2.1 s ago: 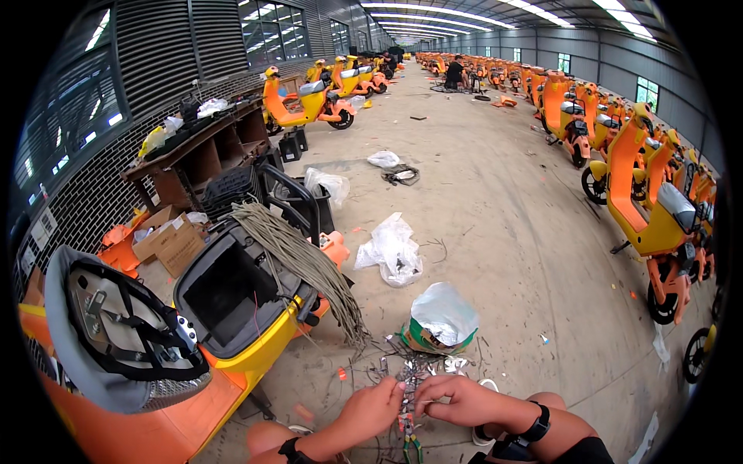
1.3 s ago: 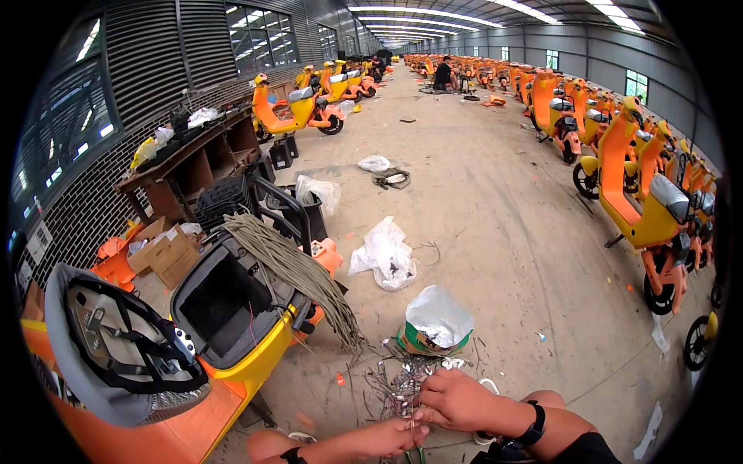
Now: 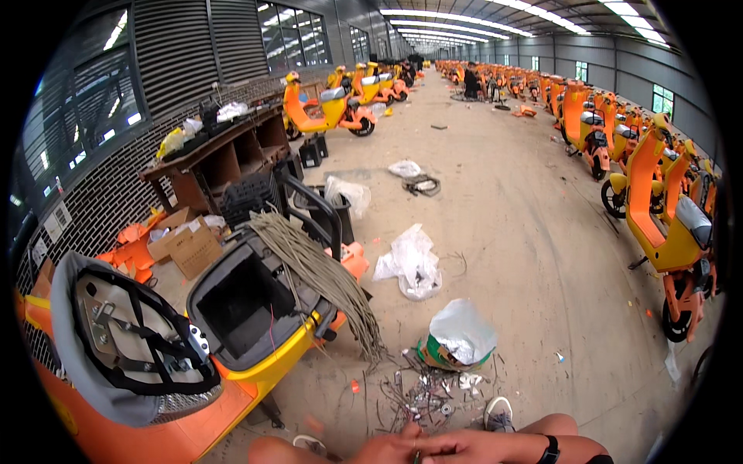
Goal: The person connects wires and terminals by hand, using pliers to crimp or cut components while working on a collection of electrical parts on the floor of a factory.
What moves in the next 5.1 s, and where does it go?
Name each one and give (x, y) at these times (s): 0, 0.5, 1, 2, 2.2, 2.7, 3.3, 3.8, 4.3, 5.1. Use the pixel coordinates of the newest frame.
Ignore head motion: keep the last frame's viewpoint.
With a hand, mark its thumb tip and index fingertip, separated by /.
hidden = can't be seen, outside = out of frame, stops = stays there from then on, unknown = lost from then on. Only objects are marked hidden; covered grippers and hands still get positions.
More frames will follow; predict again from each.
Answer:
thin gray wire: hidden (414, 447) (418, 436) (413, 431) (414, 432) (420, 438) (420, 450) (428, 439) (432, 422) (427, 416)
left hand: (423, 448)/(416, 438) (413, 439)/(397, 438) (407, 446)/(401, 434) (406, 438)/(401, 432) (410, 438)/(409, 435) (409, 441)/(420, 447) (422, 456)/(427, 463) (421, 445)/(421, 441) (424, 433)/(425, 421) (419, 425)/(418, 424)
right hand: (425, 461)/(402, 444) outside (423, 438)/(438, 459) (416, 442)/(437, 440) (418, 442)/(434, 438) (431, 440)/(439, 437) (431, 461)/(434, 454) (433, 445)/(441, 448) (438, 415)/(442, 437) (437, 405)/(431, 424)

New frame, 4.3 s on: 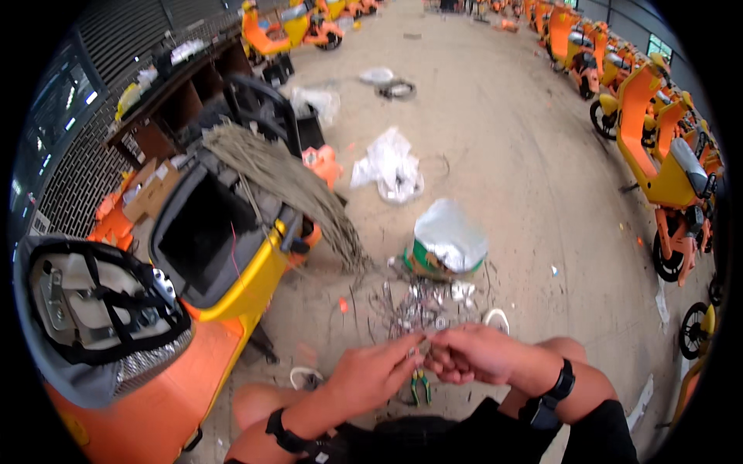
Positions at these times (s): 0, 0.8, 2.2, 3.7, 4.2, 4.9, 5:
thin gray wire: (425, 346) (418, 338) (413, 324) (425, 333) (406, 331) (408, 355) (409, 351)
left hand: (417, 360)/(416, 345) (410, 350)/(409, 348) (411, 331)/(414, 332) (417, 348)/(413, 341) (409, 336)/(413, 338) (404, 362)/(407, 365) (406, 361)/(402, 358)
right hand: (431, 336)/(439, 364) (428, 324)/(424, 348) (428, 353)/(423, 325) (425, 338)/(426, 326) (424, 353)/(402, 323) (418, 363)/(408, 348) (417, 357)/(413, 340)

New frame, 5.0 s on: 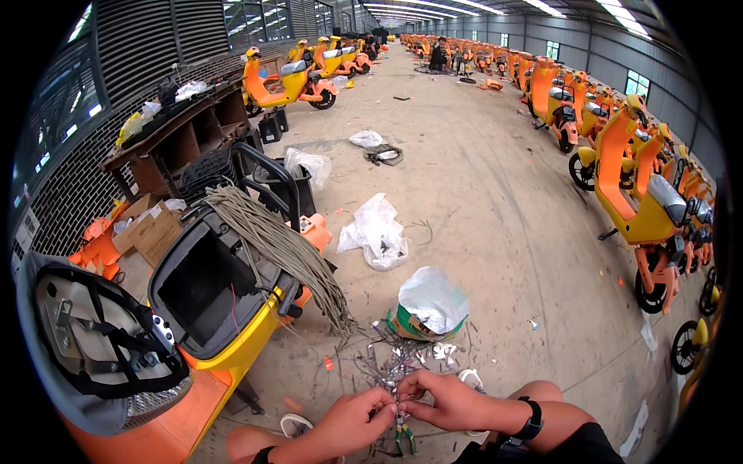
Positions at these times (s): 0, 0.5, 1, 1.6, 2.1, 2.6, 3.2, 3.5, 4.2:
thin gray wire: (397, 403) (393, 401) (393, 416) (408, 409) (404, 406) (403, 402) (401, 388) (396, 385) (379, 387)
left hand: (395, 411)/(391, 409) (393, 410)/(386, 409) (401, 424)/(405, 427) (404, 411)/(406, 415) (402, 412)/(400, 411) (396, 403)/(393, 400) (380, 397)/(372, 397) (379, 378)/(390, 386) (364, 361)/(381, 361)
right hand: (405, 408)/(401, 394) (402, 408)/(396, 378) (418, 425)/(395, 413) (421, 414)/(409, 401) (417, 412)/(405, 401) (414, 411)/(414, 403) (425, 390)/(429, 383) (412, 391)/(415, 392) (388, 406)/(390, 408)

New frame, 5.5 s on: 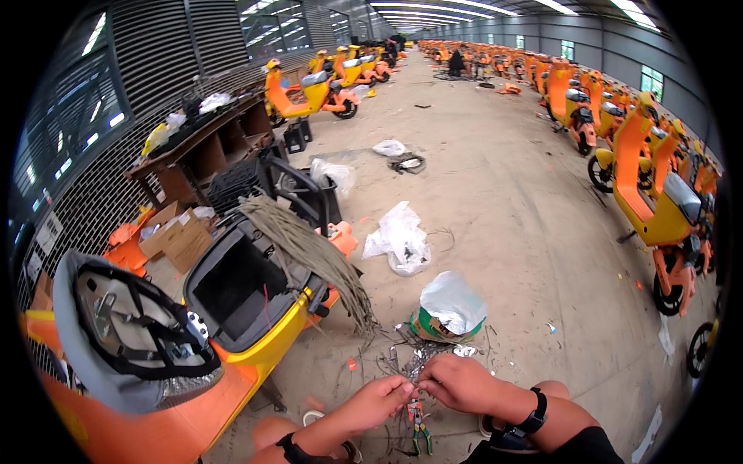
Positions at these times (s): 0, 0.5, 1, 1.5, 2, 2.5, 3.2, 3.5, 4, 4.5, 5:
right hand: (424, 393)/(426, 385) (427, 384)/(434, 387) (426, 406)/(414, 381) (424, 395)/(428, 392) (421, 401)/(417, 369) (424, 402)/(424, 392) (419, 406)/(412, 383) (427, 407)/(417, 396) (418, 392)/(422, 402) (419, 400)/(417, 378) (427, 403)/(421, 393)

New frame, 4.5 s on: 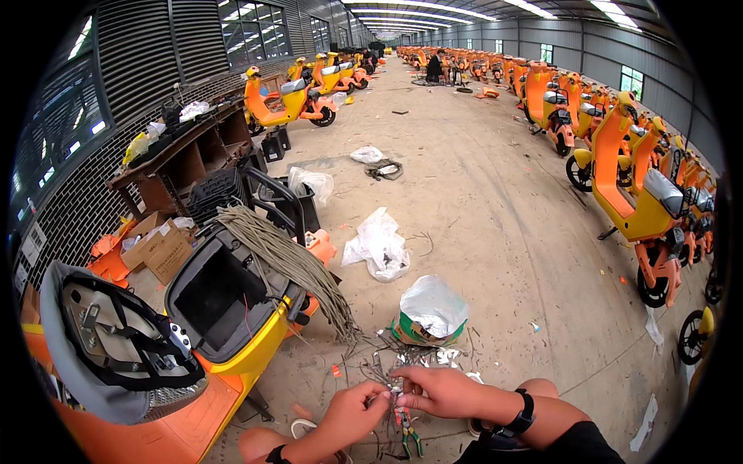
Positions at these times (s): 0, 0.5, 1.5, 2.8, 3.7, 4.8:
thin gray wire: (391, 393) (399, 398) (395, 401) (399, 397) (399, 401) (403, 409)
left hand: (389, 398)/(386, 399) (396, 402)/(398, 408) (388, 405)/(391, 410) (396, 399)/(401, 407) (395, 405)/(402, 416) (404, 410)/(407, 421)
right hand: (401, 401)/(397, 380) (408, 404)/(402, 394) (406, 404)/(402, 393) (406, 401)/(405, 393) (409, 410)/(403, 396) (414, 414)/(407, 403)

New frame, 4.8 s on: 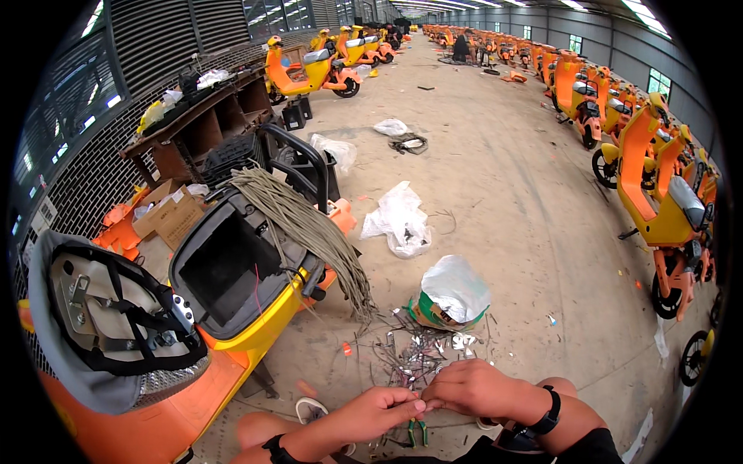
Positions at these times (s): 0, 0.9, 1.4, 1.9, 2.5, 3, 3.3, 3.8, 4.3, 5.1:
thin gray wire: (423, 403) (420, 394) (416, 402) (420, 399) (352, 323) (337, 332) (299, 318) (303, 326) (311, 336) (327, 354)
short red wire: (257, 287) (257, 287) (257, 287) (257, 287) (257, 287) (257, 287) (257, 287) (257, 287) (259, 292) (397, 405)
left hand: (424, 405)/(425, 416) (411, 412)/(408, 410) (412, 401)/(415, 413) (417, 413)/(405, 412) (352, 326)/(372, 332) (334, 338)/(358, 343) (307, 327)/(333, 331) (309, 338)/(310, 326) (305, 355)/(305, 347) (325, 342)/(337, 348)
right hand: (433, 409)/(428, 397) (419, 392)/(418, 403) (427, 413)/(424, 401) (423, 397)/(429, 408) (466, 311)/(465, 323) (492, 272)/(489, 286) (486, 281)/(485, 296) (395, 309)/(398, 323) (282, 320)/(293, 316) (402, 411)/(417, 413)

